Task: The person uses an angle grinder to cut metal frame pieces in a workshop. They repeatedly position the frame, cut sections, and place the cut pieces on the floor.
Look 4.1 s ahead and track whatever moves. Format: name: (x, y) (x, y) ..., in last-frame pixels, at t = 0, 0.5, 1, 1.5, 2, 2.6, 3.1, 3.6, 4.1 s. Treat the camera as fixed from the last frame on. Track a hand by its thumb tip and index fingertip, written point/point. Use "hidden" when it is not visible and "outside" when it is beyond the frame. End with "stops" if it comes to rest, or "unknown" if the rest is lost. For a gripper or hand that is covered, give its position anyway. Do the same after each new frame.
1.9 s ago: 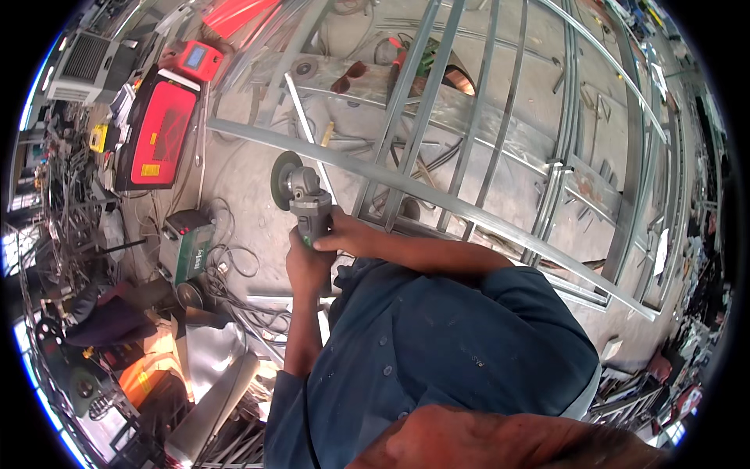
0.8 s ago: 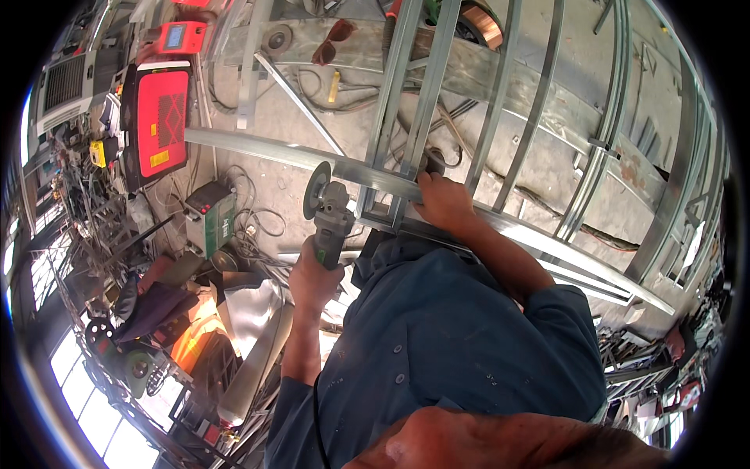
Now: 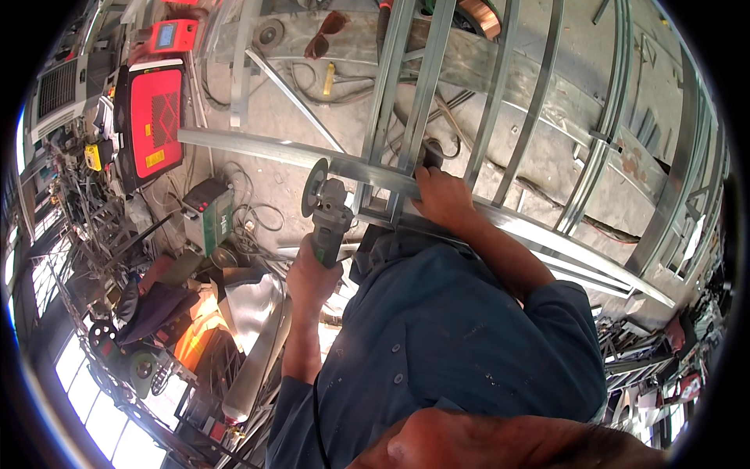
angle grinder: (329, 215) (329, 214) (331, 211) (332, 210) (332, 206) (333, 205) (334, 202) stops

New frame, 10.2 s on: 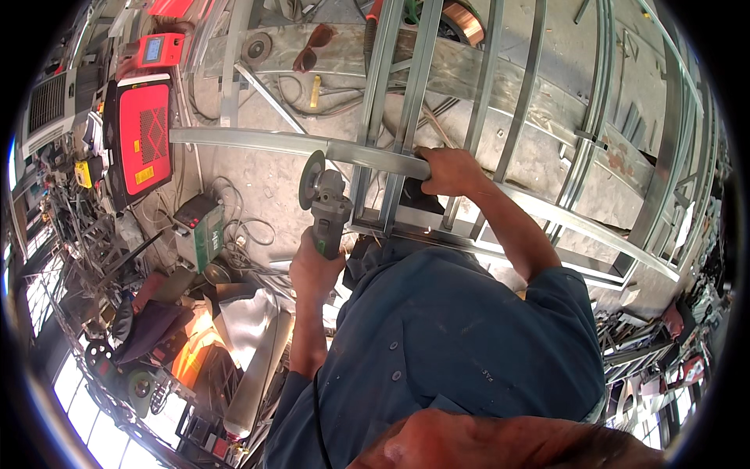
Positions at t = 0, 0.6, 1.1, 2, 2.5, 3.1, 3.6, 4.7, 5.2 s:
angle grinder: (329, 205) (328, 202) (328, 200) (330, 196) (331, 188) (315, 221) (327, 213) (284, 265) (278, 250)
long square metal tube: (457, 178) (458, 179) (459, 179) (459, 179) (460, 180) (464, 176) (464, 174) (363, 165) (363, 165)
short square metal tube: hidden hidden hidden hidden hidden hidden hidden (217, 139) (435, 104)
left hand: (342, 254)/(314, 229) (337, 252)/(312, 225) (339, 252)/(316, 227) (343, 247)/(317, 223) (343, 242)/(316, 216) (337, 266)/(307, 244) (343, 261)/(319, 241) (315, 291)/(297, 284) (307, 282)/(286, 271)
right hand: (430, 185)/(424, 156) (430, 185)/(423, 157) (430, 185)/(424, 157) (428, 186)/(425, 159) (431, 185)/(425, 158) (431, 184)/(427, 157) (427, 184)/(427, 157) (204, 152)/(209, 129) (466, 82)/(454, 74)

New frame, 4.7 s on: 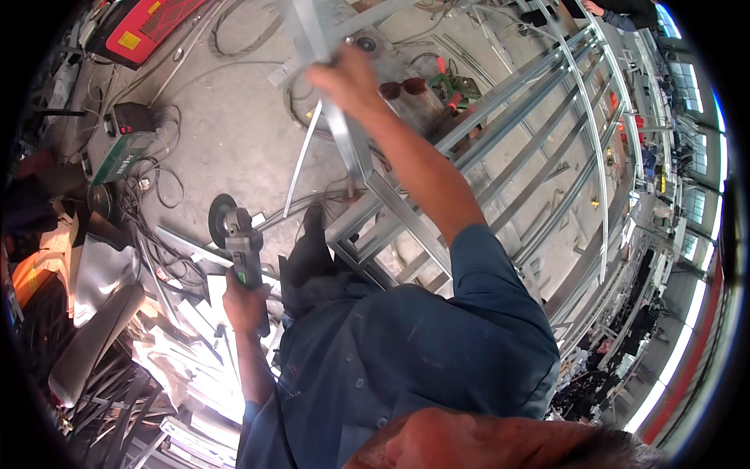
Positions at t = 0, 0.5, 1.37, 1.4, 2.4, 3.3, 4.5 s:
angle grinder: (241, 242) (252, 222) (198, 293) (198, 299) (255, 259) (479, 355) (490, 369)
long square metal tube: (424, 234) (424, 234) (424, 234) (424, 234) (424, 234) (424, 234) (504, 341)
short square metal tube: (327, 80) (461, 197) (294, 127) (285, 137) hidden hidden hidden
left hand: (264, 287)/(240, 269) (267, 274)/(242, 248) (235, 318)/(213, 310) (235, 322)/(214, 316) (268, 302)/(249, 268) (455, 373)/(467, 356) (481, 392)/(479, 381)
right hand: (311, 77)/(322, 63) (492, 198)/(486, 187) (277, 139)/(284, 132) (271, 147)/(279, 142) (392, 313)/(391, 307) (480, 402)/(487, 399) (504, 352)/(510, 344)

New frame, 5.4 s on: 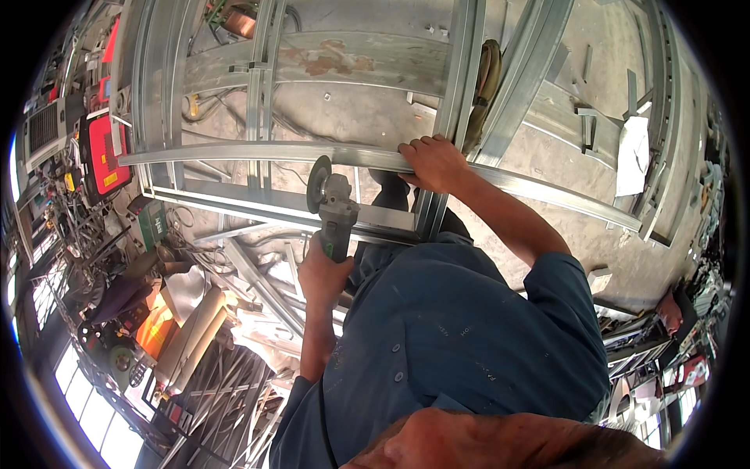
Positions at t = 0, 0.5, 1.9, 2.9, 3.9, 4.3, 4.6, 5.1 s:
angle grinder: (335, 209) (335, 209) (336, 200) (336, 192) (339, 183) (338, 189) (313, 207) (334, 197)
long square metal tube: (375, 157) (375, 157) (376, 157) (378, 157) (382, 159) (382, 160) (372, 152) (371, 142)
left hand: (348, 259)/(323, 234) (347, 259)/(322, 233) (350, 253)/(323, 230) (351, 245)/(324, 225) (350, 238)/(324, 214) (349, 241)/(323, 216) (339, 257)/(307, 233) (349, 250)/(321, 224)
right hand: (407, 176)/(412, 155) (406, 177)/(411, 155) (407, 177)/(409, 154) (406, 178)/(408, 153) (406, 177)/(407, 153) (406, 177)/(406, 152) (407, 167)/(399, 140) (409, 164)/(406, 139)

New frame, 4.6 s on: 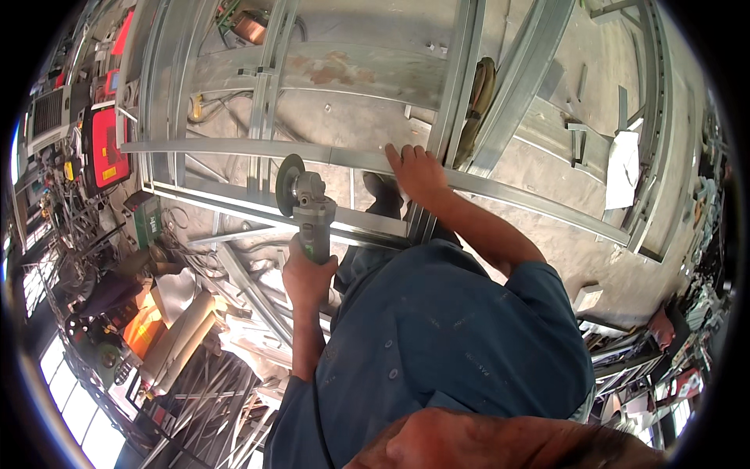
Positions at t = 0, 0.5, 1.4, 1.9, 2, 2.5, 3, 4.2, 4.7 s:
angle grinder: (311, 209) (330, 201) (333, 199) (333, 198) (333, 197) (332, 195) (333, 191) (308, 206) (332, 189)
long square metal tube: (369, 161) (369, 151) (372, 154) (374, 155) (374, 155) (375, 156) (376, 156) (364, 141) (362, 135)
left hand: (332, 258)/(303, 233) (342, 253)/(316, 226) (342, 248)/(320, 229) (342, 248)/(316, 222) (342, 248)/(315, 222) (342, 247)/(315, 220) (342, 243)/(316, 214) (327, 255)/(299, 230) (339, 240)/(315, 214)
right hand: (401, 176)/(395, 150) (404, 173)/(402, 149) (401, 175)/(401, 150) (403, 175)/(400, 151) (403, 174)/(400, 151) (402, 173)/(401, 152) (401, 174)/(400, 151) (408, 163)/(398, 135) (416, 156)/(409, 127)

